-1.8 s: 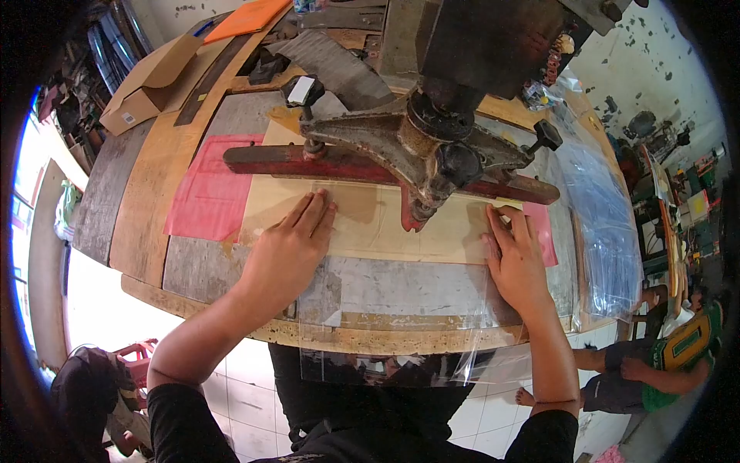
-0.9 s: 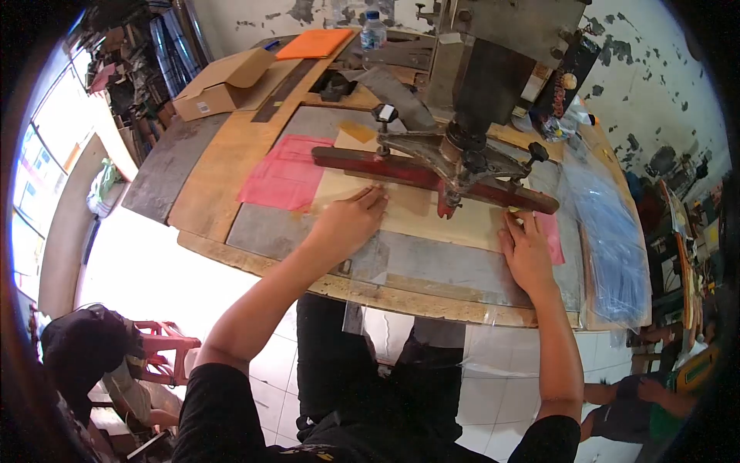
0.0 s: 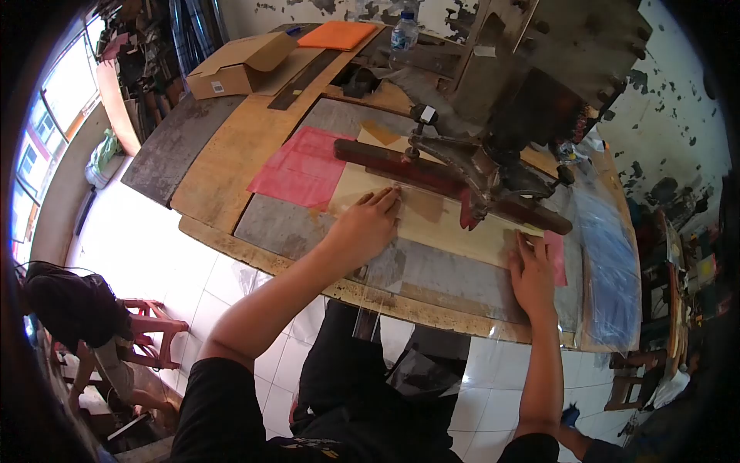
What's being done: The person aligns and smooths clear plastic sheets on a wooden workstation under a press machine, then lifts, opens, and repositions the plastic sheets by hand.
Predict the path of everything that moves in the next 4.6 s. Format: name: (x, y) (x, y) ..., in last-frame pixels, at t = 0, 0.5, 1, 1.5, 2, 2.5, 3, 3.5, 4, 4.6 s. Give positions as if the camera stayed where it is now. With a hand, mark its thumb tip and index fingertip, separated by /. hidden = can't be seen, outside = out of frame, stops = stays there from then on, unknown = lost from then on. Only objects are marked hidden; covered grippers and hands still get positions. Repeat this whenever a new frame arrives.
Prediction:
left hand: (395, 220)/(397, 200) (396, 220)/(398, 200) (378, 245)/(384, 221) (374, 260)/(378, 237) (373, 259)/(376, 240) (370, 258)/(374, 242) stops
right hand: (514, 256)/(519, 234) (518, 256)/(522, 233) (518, 278)/(525, 254) (514, 303)/(525, 280) unknown

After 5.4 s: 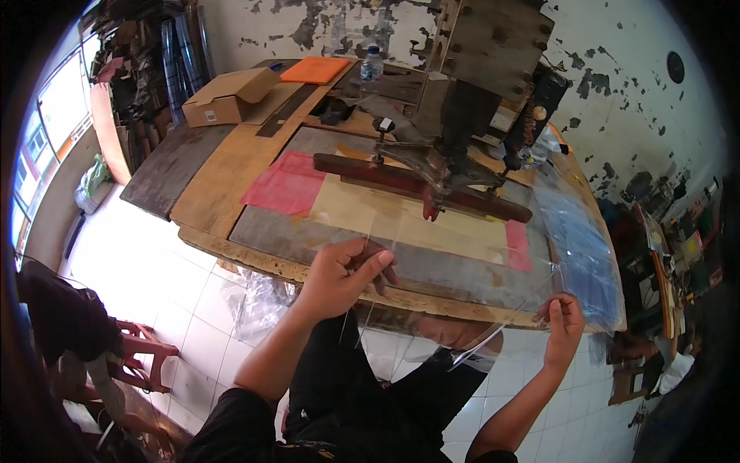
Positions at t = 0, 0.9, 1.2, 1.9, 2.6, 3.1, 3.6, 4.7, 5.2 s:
clear plastic sleeve: (453, 295) (420, 294) (412, 297) (378, 295) (290, 326) (349, 317) (373, 332) (416, 361) (425, 358)
left hand: (388, 255)/(390, 264) (342, 233)/(337, 237) (432, 352)/(431, 330) (390, 342)/(385, 330) (167, 250)/(197, 226) (247, 261)/(255, 259) (380, 309)/(365, 301) (420, 322)/(421, 308) (419, 314)/(423, 307)
right hand: (554, 300)/(550, 299) (525, 305)/(526, 297) (494, 300)/(496, 290) (464, 350)/(437, 304) (417, 358)/(413, 355) (471, 370)/(476, 366) (473, 365)/(481, 354) (436, 314)/(442, 294) (452, 308)/(458, 293)

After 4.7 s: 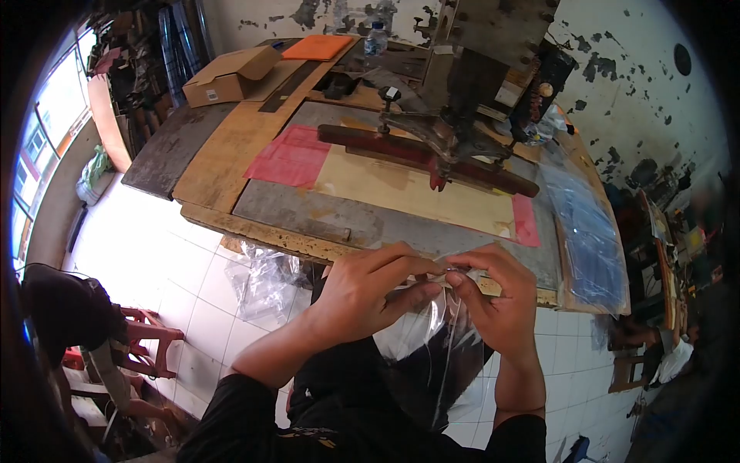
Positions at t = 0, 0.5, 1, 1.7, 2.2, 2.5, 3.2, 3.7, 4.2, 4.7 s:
clear plastic sleeve: (425, 330) (435, 327) (439, 320) (462, 299) (443, 284) (421, 286) (417, 285) (420, 291) (420, 292) (432, 289)
left hand: (429, 290)/(430, 273) (428, 281)/(432, 273) (432, 284)/(434, 272) (387, 275)/(369, 267) (364, 201)/(366, 193) (356, 213)/(358, 206) (361, 219)/(366, 196) (354, 204)/(357, 186) (346, 205)/(349, 186) (369, 210)/(370, 208)
right hand: (447, 281)/(452, 259) (462, 273)/(468, 259) (465, 267)/(472, 256) (559, 238)/(558, 236) (548, 222)/(542, 221) (509, 228)/(503, 231) (503, 226)/(497, 229) (517, 230)/(512, 232) (525, 239)/(519, 237) (533, 249)/(527, 249)

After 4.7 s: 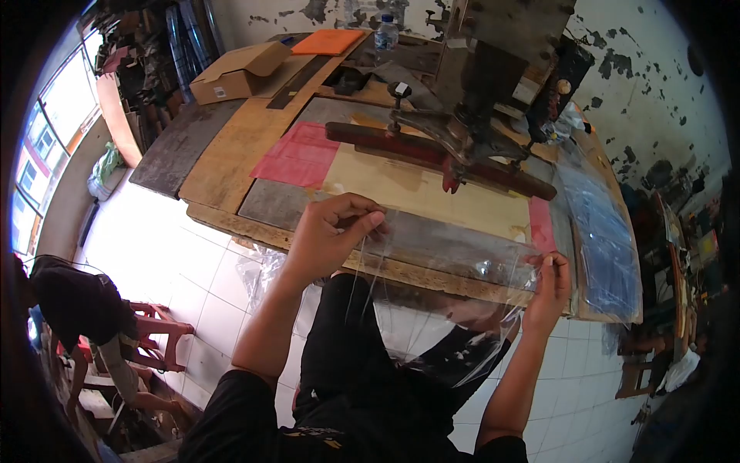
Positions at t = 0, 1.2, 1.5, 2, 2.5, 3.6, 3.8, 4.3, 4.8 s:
clear plastic sleeve: (442, 299) (426, 289) (436, 270) (429, 259) (433, 257) (438, 243) stops
left hand: (376, 216)/(377, 213) (370, 192)/(362, 193) (374, 178)/(367, 177) (379, 180)/(374, 175) (375, 185)/(374, 179) (381, 177)/(383, 170) (381, 177)/(382, 170) (382, 176)/(383, 169) (383, 171)/(383, 168)
right hand: (549, 258)/(543, 258) (516, 221)/(516, 226) (500, 205)/(505, 210) (497, 206)/(501, 207) (504, 216)/(498, 210) (509, 208)/(504, 198) stops

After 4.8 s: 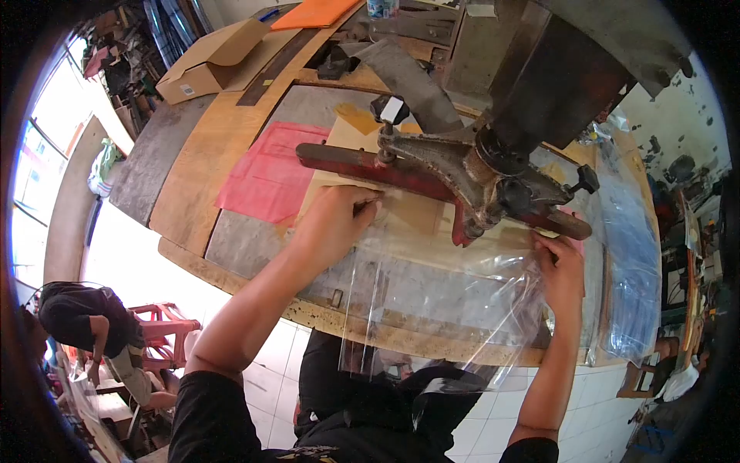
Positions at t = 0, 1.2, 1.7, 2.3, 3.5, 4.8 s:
clear plastic sleeve: (445, 301) (448, 318) (450, 316) (449, 315) (441, 310) (448, 389)
left hand: (375, 204)/(376, 196) (356, 282)/(355, 255) (355, 280)/(356, 255) (355, 281)/(356, 256) (352, 290)/(349, 263) (321, 326)/(318, 287)
right hand: (541, 247)/(537, 233) (557, 308)/(548, 297) (556, 307)/(547, 297) (554, 308)/(547, 298) (553, 279)/(546, 271) (557, 428)/(576, 377)

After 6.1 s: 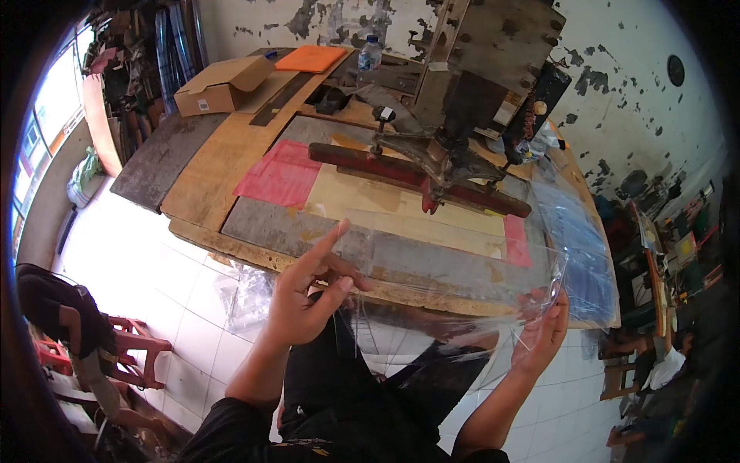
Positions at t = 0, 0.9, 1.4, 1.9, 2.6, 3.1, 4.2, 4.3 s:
clear plastic sleeve: (449, 303) (437, 313) (446, 316) (440, 303) (443, 286) (435, 283) (417, 269) (415, 266)
left hand: (343, 280)/(342, 221) (349, 285)/(393, 264) (378, 306)/(422, 272) (369, 242)/(367, 243) (382, 224)/(383, 216) (372, 218)/(359, 204) (359, 206)/(367, 196) (361, 206)/(368, 195)
right hand: (555, 308)/(552, 284) (547, 323)/(554, 298) (547, 319)/(553, 293) (549, 301)/(546, 294) (541, 266)/(539, 262) (528, 254)/(531, 249) (482, 227)/(481, 222) (483, 230)/(480, 223)

